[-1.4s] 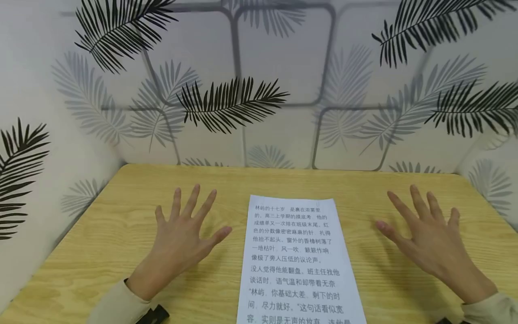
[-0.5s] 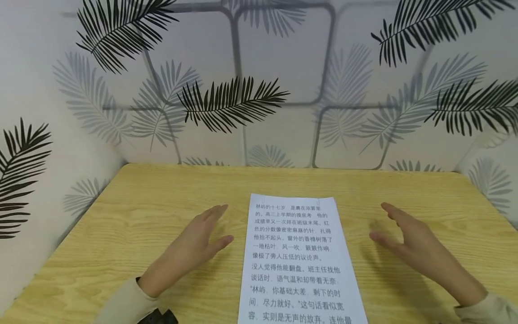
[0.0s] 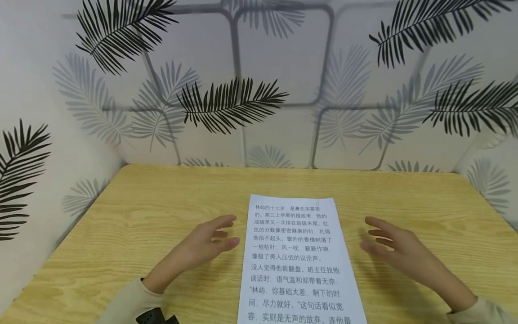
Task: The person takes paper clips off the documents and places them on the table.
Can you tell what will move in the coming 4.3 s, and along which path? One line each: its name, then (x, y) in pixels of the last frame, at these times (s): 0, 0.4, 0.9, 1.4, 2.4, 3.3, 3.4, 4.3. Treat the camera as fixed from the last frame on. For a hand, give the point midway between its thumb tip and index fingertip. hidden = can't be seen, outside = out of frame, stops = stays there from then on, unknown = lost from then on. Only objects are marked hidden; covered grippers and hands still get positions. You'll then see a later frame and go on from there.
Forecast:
stack of printed white pages: (297, 259) (297, 259) (297, 259) (297, 259) (294, 259) (301, 253) (299, 248) (295, 226)
small paper clip: (319, 202) (319, 202) (319, 202) (319, 202) (321, 206) (321, 186) (321, 178) (333, 143)
small paper clip: hidden hidden hidden hidden hidden (267, 188) (264, 182) (252, 147)
left hand: (241, 222) (245, 221) (243, 221) (240, 221) (249, 224) (254, 224) (254, 218) (248, 189)
right hand: (357, 226) (351, 228) (351, 229) (351, 229) (337, 231) (338, 220) (338, 214) (347, 195)

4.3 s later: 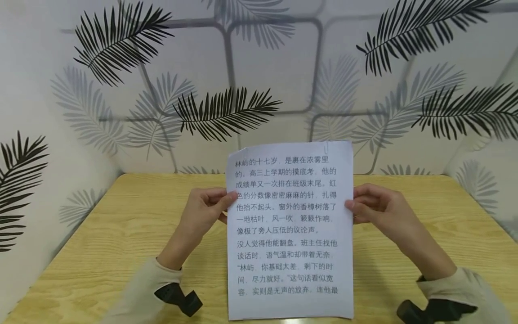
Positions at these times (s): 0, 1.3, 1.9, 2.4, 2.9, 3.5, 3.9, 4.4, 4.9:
small paper clip: (325, 148) (331, 151) (327, 151) (325, 148) (348, 139) (375, 148) (381, 165) (385, 187) (384, 209)
right hand: (340, 198) (331, 149) (323, 151) (329, 149) (344, 136) (370, 145) (374, 159) (376, 179) (374, 202)

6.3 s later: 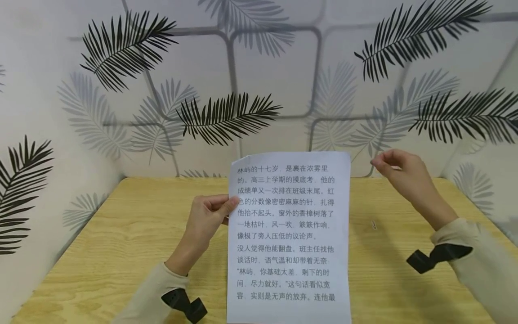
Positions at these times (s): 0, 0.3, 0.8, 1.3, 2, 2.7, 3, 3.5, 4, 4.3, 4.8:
small paper clip: (248, 159) (248, 159) (246, 157) (245, 158) (245, 157) (245, 155) (260, 141) (292, 137) (312, 139) (319, 140) (334, 145)
right hand: (365, 162) (324, 138) (259, 149) (251, 155) (251, 154) (255, 149) (267, 139) (296, 135) (314, 136) (320, 138) (333, 142)

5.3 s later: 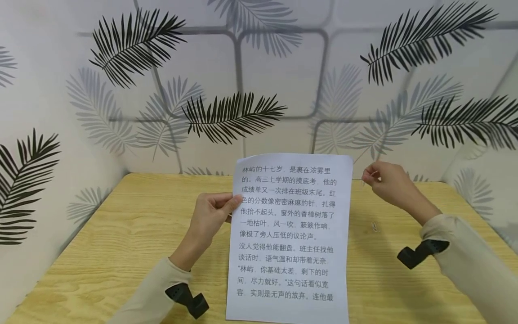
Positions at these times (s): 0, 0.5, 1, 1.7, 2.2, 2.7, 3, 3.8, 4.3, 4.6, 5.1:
small paper clip: (363, 183) (381, 224) stops
right hand: (357, 177) (372, 213) unknown

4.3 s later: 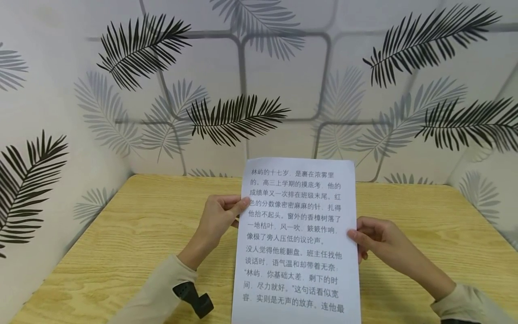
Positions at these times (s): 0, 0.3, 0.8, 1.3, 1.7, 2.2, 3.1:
stack of printed white pages: (297, 239) (298, 240) (298, 242) (297, 245) (296, 248) (295, 251) (294, 257)
left hand: (254, 198) (254, 200) (255, 201) (256, 204) (256, 207) (256, 212) (257, 218)
right hand: (343, 232) (343, 233) (342, 235) (342, 238) (340, 240) (337, 244) (335, 247)

